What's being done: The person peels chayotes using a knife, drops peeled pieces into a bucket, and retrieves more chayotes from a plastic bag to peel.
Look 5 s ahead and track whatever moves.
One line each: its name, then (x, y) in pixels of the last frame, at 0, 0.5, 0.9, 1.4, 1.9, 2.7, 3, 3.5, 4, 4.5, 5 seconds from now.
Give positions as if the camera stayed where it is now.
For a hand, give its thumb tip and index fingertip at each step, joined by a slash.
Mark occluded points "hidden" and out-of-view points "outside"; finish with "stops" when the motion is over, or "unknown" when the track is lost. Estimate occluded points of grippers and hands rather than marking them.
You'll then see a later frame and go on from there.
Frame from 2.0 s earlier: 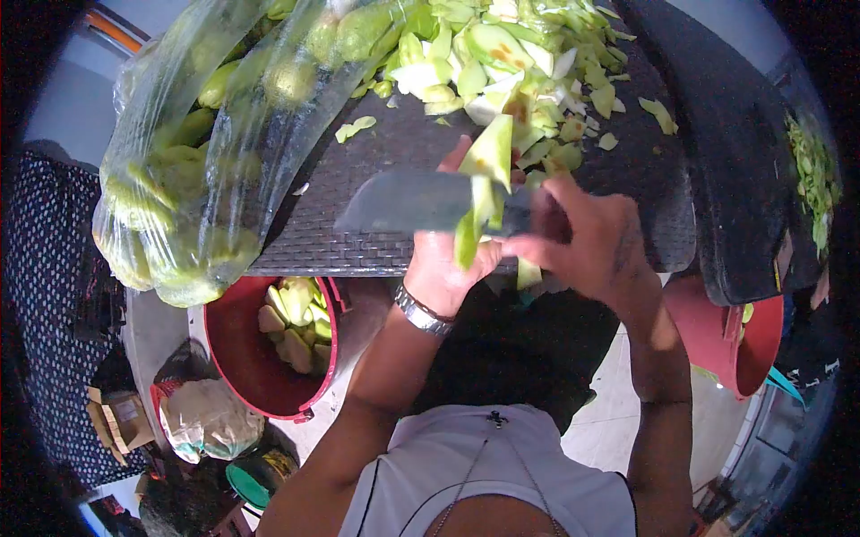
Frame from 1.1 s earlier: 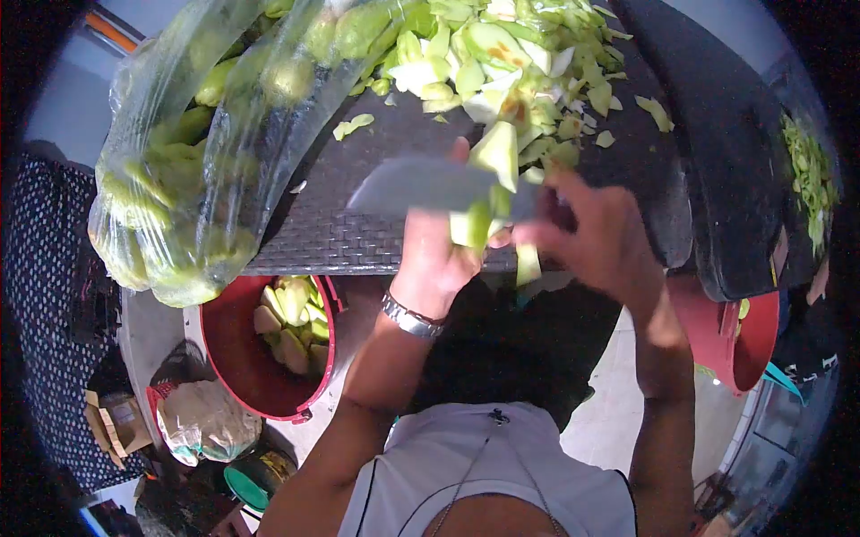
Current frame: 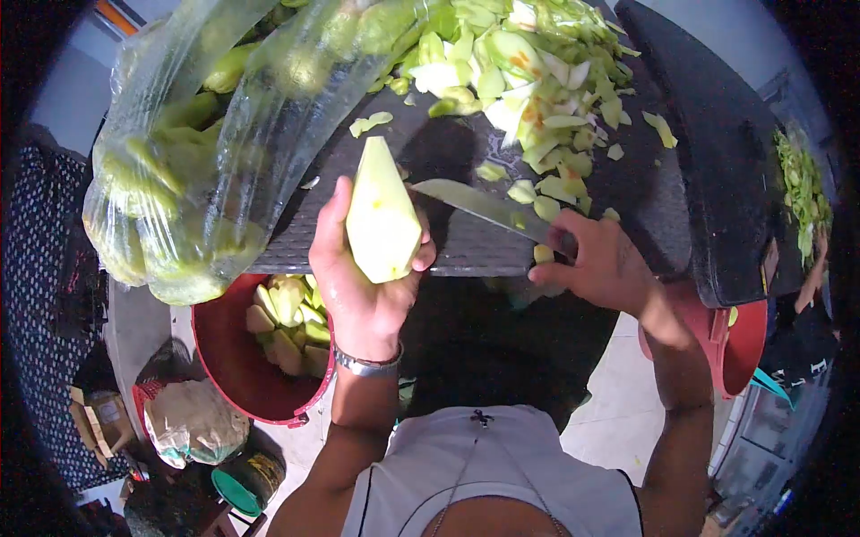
large knife with red handle: (500, 215) (489, 190) (520, 10) (445, 215) (447, 207) (511, 198) (551, 252) (580, 243) (556, 239) (580, 196) (628, 191)
peeled chayote piece: (382, 215) (343, 218) (398, 190) (482, 171) (508, 187) (515, 208) (541, 240) (554, 245) (542, 239) (503, 172) (523, 163)
peeled chayote half: hidden hidden hidden hidden hidden hidden hidden hidden (565, 219) (567, 183) (567, 183)
left hand: (331, 183)/(387, 174) (286, 196)/(348, 175) (345, 156)/(387, 145) (448, 116)/(474, 107) (468, 128)/(497, 121) (410, 131)/(389, 91) (571, 194)/(552, 169) (576, 213)/(557, 182) (568, 232)/(561, 180) (516, 205)/(495, 134) (496, 111)/(553, 113)
right hand: (536, 278)/(559, 241) (528, 212)/(547, 166) (524, 38)/(555, 38) (500, 264)/(532, 149) (507, 270)/(540, 157) (534, 248)/(547, 218) (549, 273)/(574, 232) (576, 262)/(583, 262) (572, 275)/(576, 267) (598, 221)/(582, 241) (628, 224)/(616, 215)

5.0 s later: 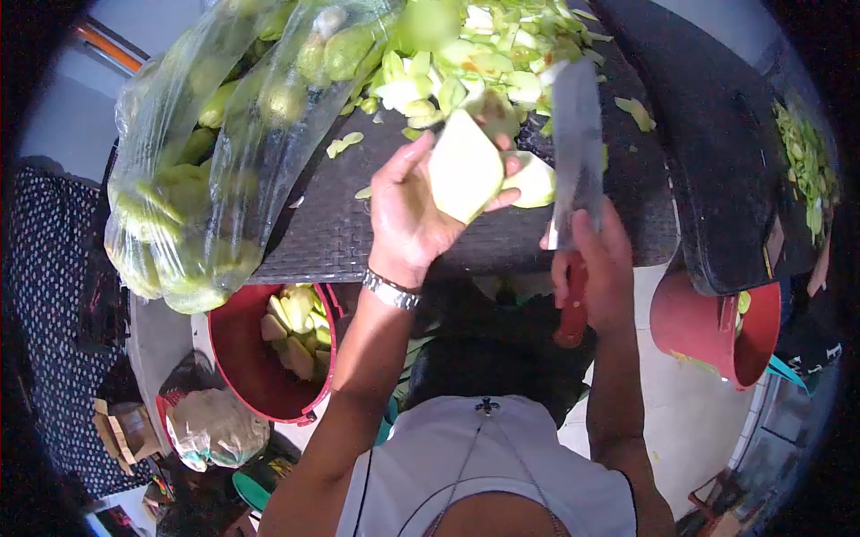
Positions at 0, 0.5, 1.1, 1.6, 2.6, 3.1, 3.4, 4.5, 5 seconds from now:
large knife with red handle: (576, 181) (704, 118) (472, 122) (530, 96) (411, 181) (501, 52) (470, 138) (505, 243) (512, 238)
peeled chayote piece: (465, 168) (444, 181) (430, 186) (387, 154) (460, 182) (410, 177) (397, 185) (441, 193) (482, 217)
left hand: (424, 125)/(487, 116) (417, 152)/(445, 136) (399, 149)/(425, 139) (414, 133)/(393, 129) (378, 154)/(415, 143) (363, 154)/(407, 146) (350, 152)/(399, 140) (403, 142)/(455, 145) (450, 163)/(509, 176)
right hand: (577, 215)/(567, 208) (652, 167)/(664, 145) (539, 179)/(552, 144) (588, 153)/(607, 132) (443, 232)/(478, 178) (504, 67)/(522, 82) (499, 146)/(473, 178) (524, 285)/(513, 296) (518, 270)/(499, 275)

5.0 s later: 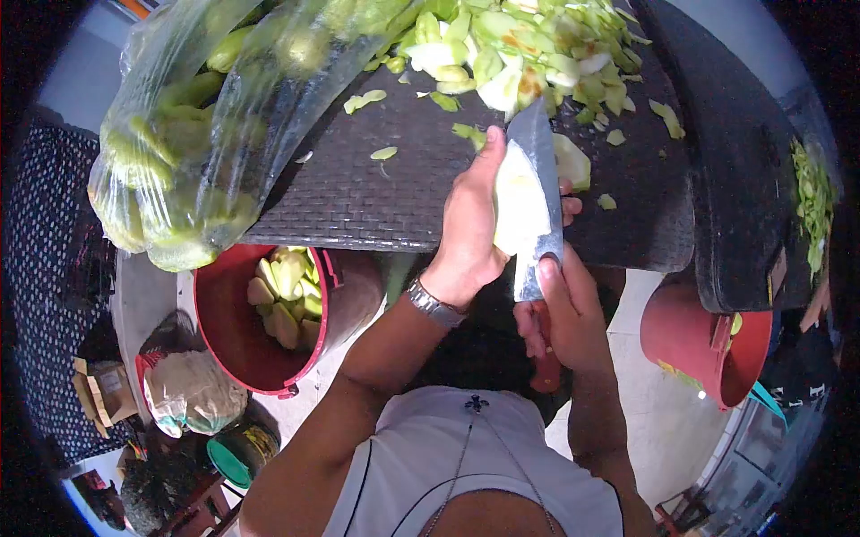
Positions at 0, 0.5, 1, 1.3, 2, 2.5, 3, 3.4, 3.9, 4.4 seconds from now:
large knife with red handle: (543, 222) (601, 181) (458, 205) (467, 188) (418, 104) (492, 14) (400, 195) (429, 197) (439, 193) (440, 186)
peeled chayote piece: (513, 195) (485, 176) (487, 163) (499, 168) (442, 101) (384, 126) (383, 117) (399, 117) (417, 123) (439, 133)
left hand: (488, 131)/(548, 156) (438, 129)/(504, 133) (427, 124)/(500, 125) (451, 138)/(508, 138) (395, 84)/(448, 78) (344, 89)/(402, 82) (325, 95)/(379, 76) (337, 89)/(400, 76) (355, 99)/(419, 86) (369, 118)/(443, 100)
right hand: (547, 257)/(523, 260) (594, 234)/(571, 218) (501, 269)/(524, 266) (507, 252)/(526, 251) (461, 153)/(473, 121) (498, 26)/(507, 35) (474, 262)/(462, 210) (493, 273)/(484, 220) (498, 268)/(490, 219) (495, 262)/(492, 211)

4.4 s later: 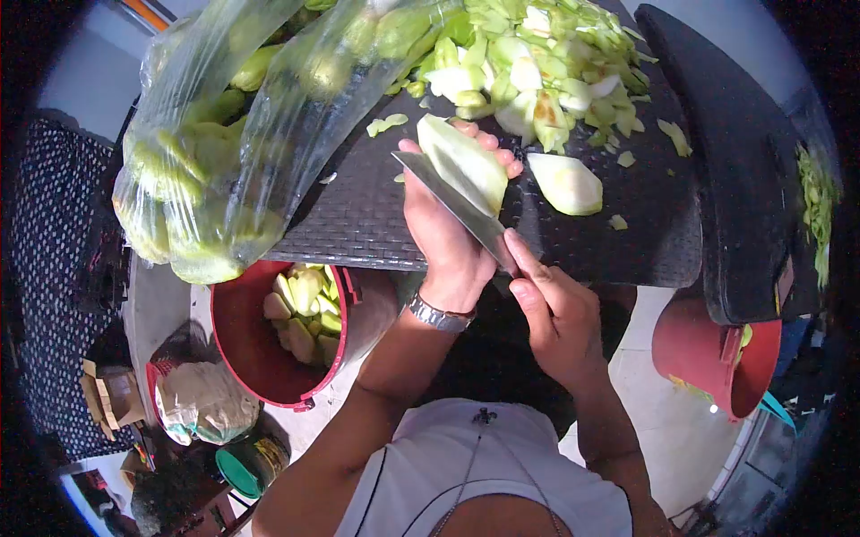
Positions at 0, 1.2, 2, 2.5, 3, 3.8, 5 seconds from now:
large knife with red handle: (464, 211) (542, 232) (550, 212) (552, 226) (558, 220) (531, 83) (602, 152)
peeled chayote piece: (464, 161) (486, 181) (521, 206) (525, 197) (517, 202) (408, 94) hidden
left hand: (398, 146)/(467, 129) (457, 125)/(516, 140) (489, 153)/(526, 169) (494, 147)/(533, 163) (476, 155)/(525, 167) (387, 69)/(409, 56) (585, 211)/(574, 174)
right hand: (514, 282)/(512, 234) (562, 279)/(556, 296) (558, 250)/(543, 267) (554, 263)/(548, 272) (552, 249)/(545, 269) (487, 115)/(516, 94) (606, 223)/(633, 201)

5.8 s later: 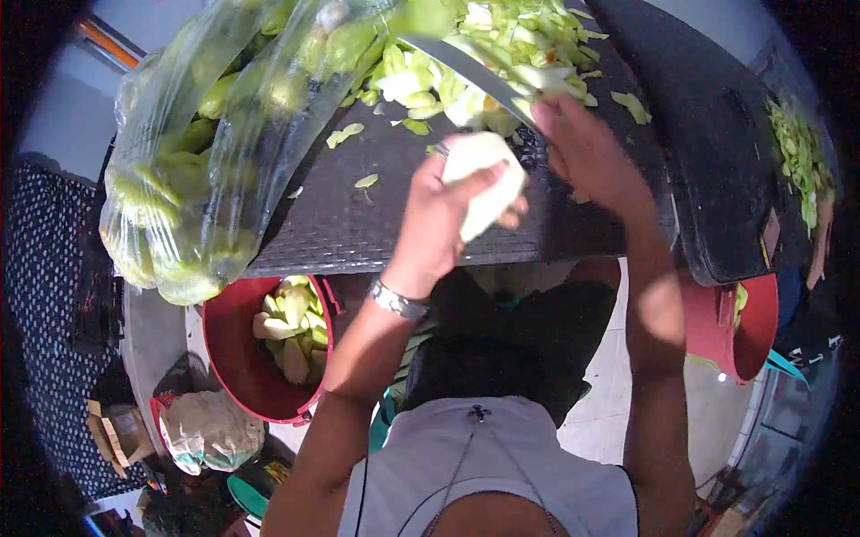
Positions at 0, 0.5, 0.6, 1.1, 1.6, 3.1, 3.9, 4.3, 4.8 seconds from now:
large knife with red handle: (484, 81) (465, 28) (461, 26) (517, 72) (530, 81) (528, 230) (509, 230) (503, 230) (497, 212)
peeled chayote half: (481, 181) (430, 181) (399, 159) (443, 163) (479, 183) (495, 194) (481, 173) (472, 162) (464, 161)
left hand: (499, 165)/(500, 148) (377, 143)/(433, 130) (347, 140)/(406, 108) (400, 131)/(460, 124) (431, 148)/(466, 151) (462, 149)/(520, 149) (443, 155)/(498, 161) (432, 142)/(484, 144) (427, 137)/(487, 142)
right hand: (530, 143)/(535, 122) (504, 47)/(509, 48) (500, 37)/(513, 53) (498, 71)/(509, 89) (538, 101)/(538, 102) (540, 266)/(544, 216) (524, 253)/(526, 211) (515, 253)/(517, 211) (516, 227)/(499, 214)

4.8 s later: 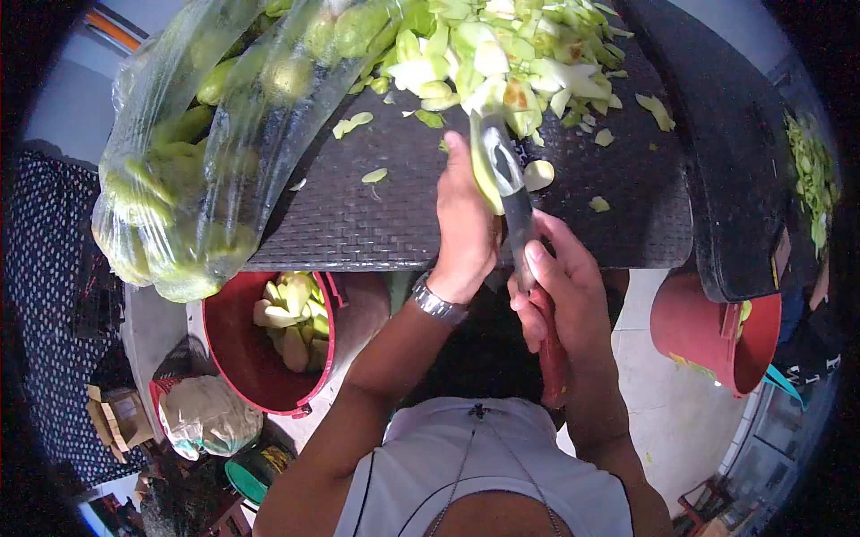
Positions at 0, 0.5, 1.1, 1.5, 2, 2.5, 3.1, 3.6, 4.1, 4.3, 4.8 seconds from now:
large knife with red handle: (516, 222) (506, 217) (510, 208) (532, 211) (561, 82) (611, 34) (562, 125) (494, 238) (505, 245) stops
peeled chayote half: (484, 164) (478, 160) (481, 169) (488, 159) (452, 149) (447, 170) (418, 177) (410, 171) (436, 177) (453, 187) (470, 197)
left hand: (443, 134)/(508, 142) (453, 133)/(487, 167) (446, 137)/(488, 152) (447, 127)/(490, 141) (408, 104)/(471, 126) (419, 123)/(493, 122) (382, 138)/(451, 124) (373, 133)/(440, 123) (405, 136)/(464, 137) (429, 145)/(488, 148) (438, 155)/(496, 156)
right hand: (536, 240)/(517, 223) (527, 224)/(504, 213) (532, 213)/(501, 229) (544, 186)/(525, 213) (562, 82)/(558, 89) (629, 56)/(624, 40) (552, 151)/(590, 116) (523, 275)/(511, 245) (529, 290)/(518, 254) (531, 284)/(523, 248) (525, 271)/(501, 253)

